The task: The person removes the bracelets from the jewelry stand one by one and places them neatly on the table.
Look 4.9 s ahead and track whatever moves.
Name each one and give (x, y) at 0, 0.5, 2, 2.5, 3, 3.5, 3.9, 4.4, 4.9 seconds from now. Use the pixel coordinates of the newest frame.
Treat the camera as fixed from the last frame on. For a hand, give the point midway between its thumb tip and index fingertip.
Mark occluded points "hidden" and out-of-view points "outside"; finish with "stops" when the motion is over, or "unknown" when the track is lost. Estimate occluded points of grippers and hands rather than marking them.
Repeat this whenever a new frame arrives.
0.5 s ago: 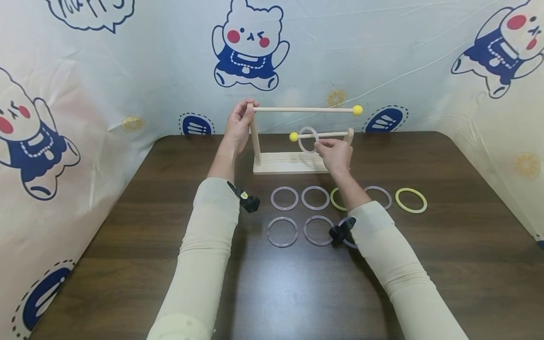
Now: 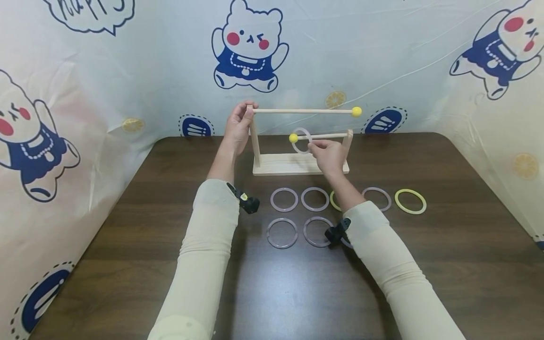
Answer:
pale lavender bangle bracelet: (301, 141) (299, 141) (310, 147) (319, 150) (326, 155) (335, 158) (339, 162) (342, 169) (345, 179)
right hand: (302, 142) (301, 143) (314, 149) (324, 152) (331, 156) (340, 158) (344, 161) (347, 168) (350, 177)

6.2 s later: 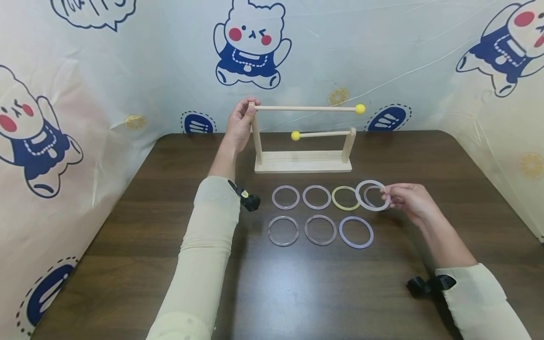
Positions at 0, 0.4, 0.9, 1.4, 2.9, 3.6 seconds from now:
pale lavender bangle bracelet: (372, 195) (378, 200) (386, 207) (395, 213) (392, 231) hidden
right hand: (376, 191) (382, 195) (387, 201) (397, 205) (394, 223) unknown

